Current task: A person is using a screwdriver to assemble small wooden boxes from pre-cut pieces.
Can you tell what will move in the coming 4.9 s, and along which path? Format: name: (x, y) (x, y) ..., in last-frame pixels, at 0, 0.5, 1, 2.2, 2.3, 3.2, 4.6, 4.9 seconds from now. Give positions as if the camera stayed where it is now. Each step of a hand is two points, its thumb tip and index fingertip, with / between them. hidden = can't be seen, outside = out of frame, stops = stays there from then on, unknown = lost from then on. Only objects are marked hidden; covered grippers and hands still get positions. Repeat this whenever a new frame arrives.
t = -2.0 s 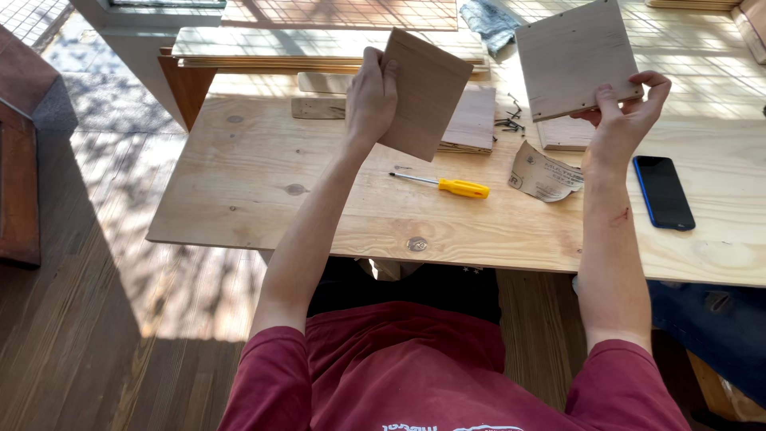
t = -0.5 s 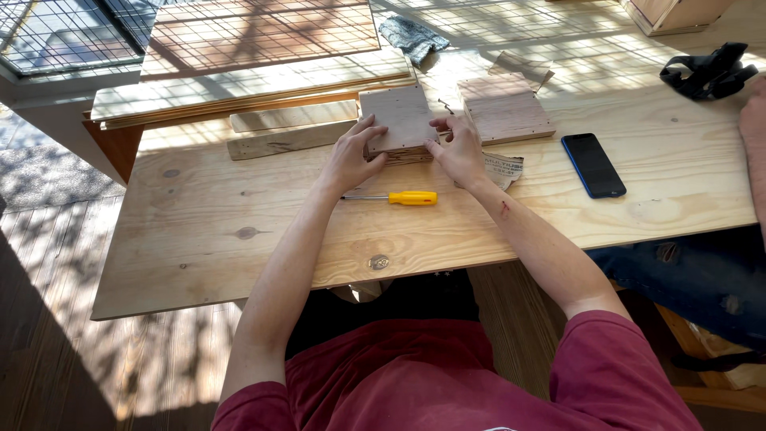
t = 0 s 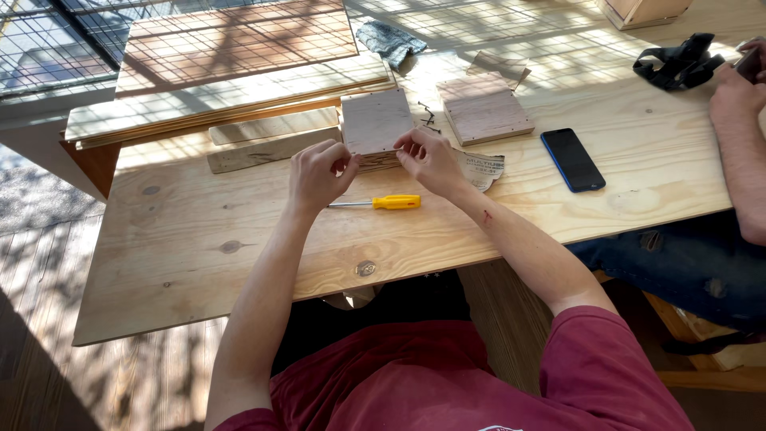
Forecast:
square wooden panel with drilled holes: (377, 121) (377, 120) (375, 121) (364, 124) (358, 118) (357, 150) (344, 158) (346, 158)
rectangular plywood panels: (381, 158) (382, 155) (383, 156) (377, 160) (376, 154) (348, 116) (340, 127) (340, 125)
stack of plywood panels: (382, 165) (382, 165) (381, 164) (376, 171) (375, 164) (338, 111) (333, 121) (335, 117)
left hand: (359, 157)/(346, 167) (364, 161)/(346, 176) (374, 152)/(350, 130) (386, 186)/(354, 129) (383, 182)/(348, 126) (341, 161)/(320, 114) (378, 162)/(311, 110) (385, 165)/(320, 115)
right hand: (397, 155)/(395, 148) (370, 218)/(372, 218) (391, 143)/(410, 119) (413, 136)/(415, 116) (410, 140)/(414, 107) (375, 150)/(388, 112) (381, 170)/(368, 114) (377, 171)/(371, 111)

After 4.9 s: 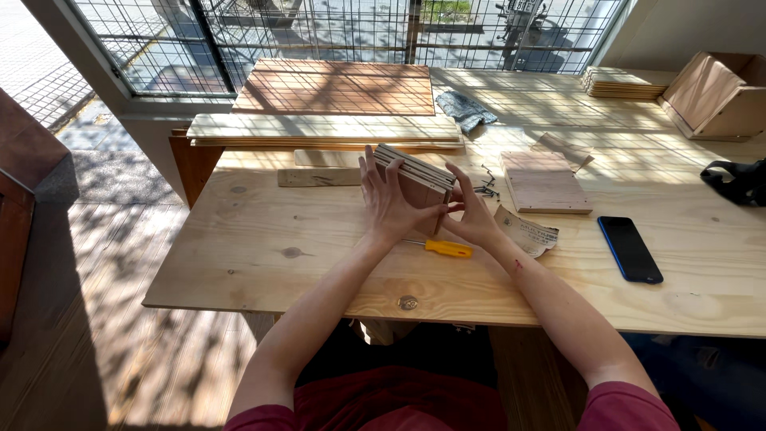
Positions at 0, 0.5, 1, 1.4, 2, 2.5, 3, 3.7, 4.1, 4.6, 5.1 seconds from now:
square wooden panel with drilled holes: (415, 198) (414, 196) (402, 206) (334, 219) (349, 257) (350, 265) (322, 240) (332, 243) stops
rectangular plywood panels: (416, 169) (419, 165) (421, 173) (430, 176) (418, 186) (425, 179) (417, 186) (416, 189) stops
stack of plywood panels: (420, 160) (424, 156) (431, 154) (440, 152) (416, 175) (427, 159) (422, 161) (421, 160) (418, 161) stops
left hand: (448, 211)/(402, 157) (444, 209)/(403, 169) (386, 204)/(373, 182) (323, 241)/(323, 248) (325, 272)/(325, 277) (327, 285)/(330, 288) (298, 263)/(302, 262) (315, 279)/(316, 259) (328, 271)/(325, 252) (363, 240)/(364, 209) (384, 211)/(383, 193)
right hand: (439, 215)/(445, 163) (434, 208)/(447, 172) (433, 201)/(444, 184) (448, 190)/(459, 181) (436, 209)/(444, 181) (438, 202)/(453, 176) (435, 205)/(445, 181) (429, 205)/(441, 182) (429, 208)/(441, 185) (430, 209)/(438, 182) (466, 178)/(446, 166)

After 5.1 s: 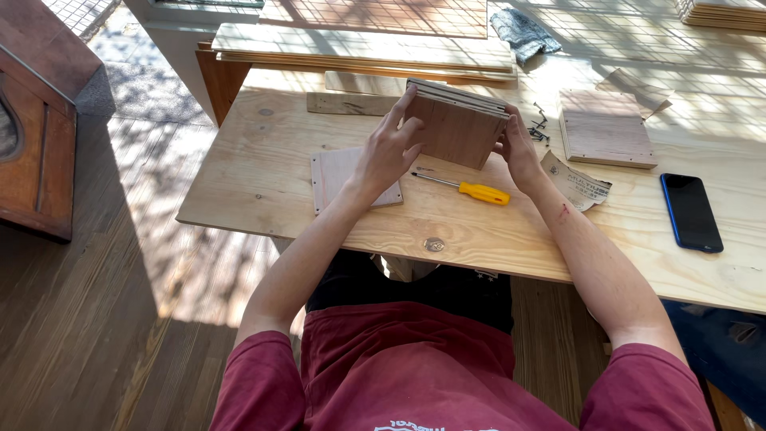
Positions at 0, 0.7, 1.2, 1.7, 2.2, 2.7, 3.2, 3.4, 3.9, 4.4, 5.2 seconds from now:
yellow screwdriver: (468, 189) (468, 189) (468, 189) (468, 189) (468, 189) (477, 179) (493, 161) stops
square wooden panel with drilled holes: (356, 180) (356, 180) (356, 180) (356, 180) (356, 180) (356, 180) (356, 180) (356, 180) (363, 177) (364, 156) (399, 175)
rectangular plywood panels: (454, 128) (452, 132) (437, 135) (423, 123) (426, 154) (414, 164) (429, 178) (433, 178) (435, 156) (448, 143) (438, 163)
stack of plywood panels: (461, 95) (455, 106) (449, 97) (426, 92) (423, 103) stops
left hand: (419, 147)/(420, 127) (420, 131)/(415, 106) (398, 128)/(401, 112) (380, 127)/(389, 129) (389, 148)/(391, 141) (382, 161)/(379, 150) (394, 161)/(389, 142) (408, 155)/(406, 137) (383, 211)/(369, 143) (392, 171)/(353, 103) (422, 234)/(387, 134)
right hand: (517, 117)/(495, 101) (509, 122)/(488, 101) (480, 95)/(483, 87) (472, 89)/(474, 79) (460, 175)/(459, 148) (466, 194)/(463, 151) (510, 187)/(427, 152) (449, 185)/(431, 158) (457, 155)/(462, 133) (474, 144)/(472, 127) (459, 154)/(444, 135)

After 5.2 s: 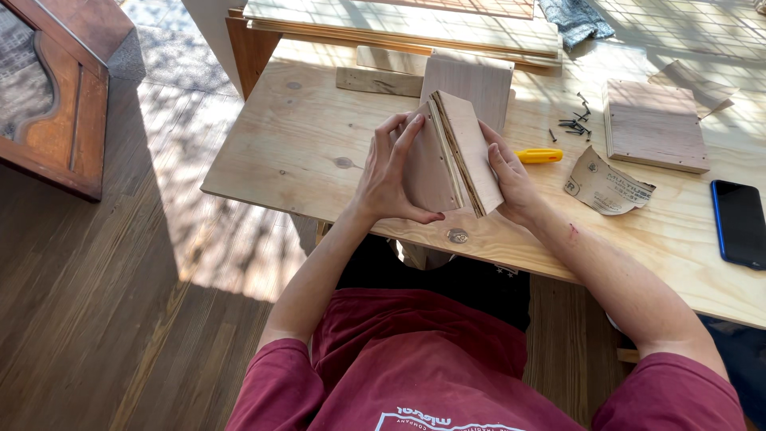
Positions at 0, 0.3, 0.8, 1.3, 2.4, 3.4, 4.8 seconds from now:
square wooden panel with drilled holes: (429, 162) (430, 161) (414, 151) (437, 168) (439, 167) (419, 171) (428, 211)
rectangular plywood panels: (468, 151) (464, 153) (483, 133) (468, 147) (464, 133) (480, 114) (469, 111)
left hand: (445, 224)/(419, 117) (447, 222)/(417, 118) (440, 212)/(394, 109) (468, 225)/(410, 121) (460, 188)/(387, 105) (395, 140)/(395, 148) (437, 203)/(456, 175)
right hand: (492, 143)/(477, 122) (490, 149)/(479, 124) (498, 151)/(523, 126) (480, 168)/(503, 168) (471, 174)/(485, 152) (500, 131)/(510, 108) (556, 132)/(557, 134)

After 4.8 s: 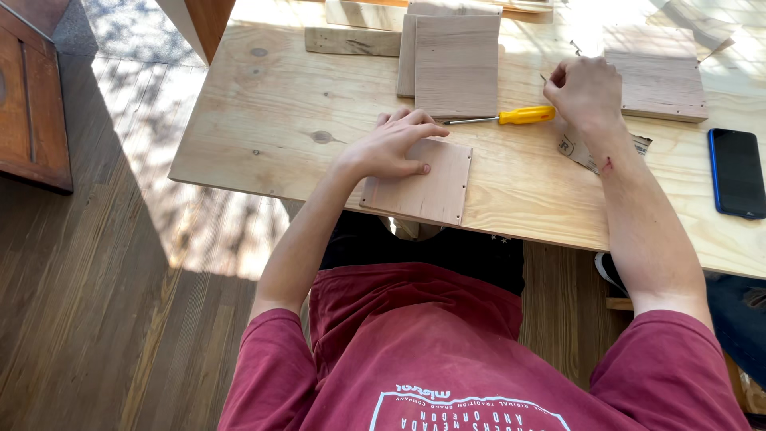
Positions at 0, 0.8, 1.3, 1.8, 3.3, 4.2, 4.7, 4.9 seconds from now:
square wooden panel with drilled holes: (419, 180) (433, 164) stops
small black screw: (545, 79) (467, 147) (483, 133) stops
small black screw: hidden hidden hidden (572, 76) (470, 166) (479, 164) stops
small black screw: hidden hidden hidden hidden hidden (563, 71) (562, 60) (497, 139)
left hand: (428, 171)/(447, 139) (432, 224)/(443, 156) (431, 221)/(444, 160) (430, 218)/(446, 156) (435, 206)/(441, 155) (435, 201)/(441, 144) (441, 200)/(439, 144) (434, 210)/(437, 151)
right hand: (551, 83)/(552, 85) (474, 147)/(471, 148) (579, 80)/(572, 76) (571, 87)/(568, 84) (471, 171)/(475, 167) (568, 74)/(567, 77) (570, 69)/(569, 68) (502, 145)/(499, 137)

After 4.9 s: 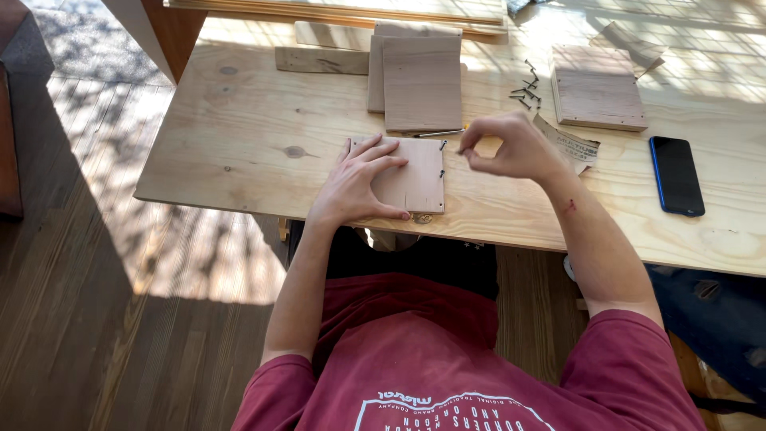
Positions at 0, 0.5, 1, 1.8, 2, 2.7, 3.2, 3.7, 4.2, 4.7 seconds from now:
yellow screwdriver: (455, 132) (455, 132) (455, 132) (500, 89) (512, 84) (503, 95) (496, 98) (486, 98) stops
small black screw: (461, 152) (442, 202) stops
right hand: (466, 158)/(463, 150) (451, 201)/(450, 200) (465, 152)/(457, 155) (502, 71)/(540, 36) (521, 68)/(549, 43) (509, 81)/(534, 52) (473, 106)/(517, 64) (484, 102)/(500, 60) (485, 90)/(499, 63) (477, 102)/(498, 62)

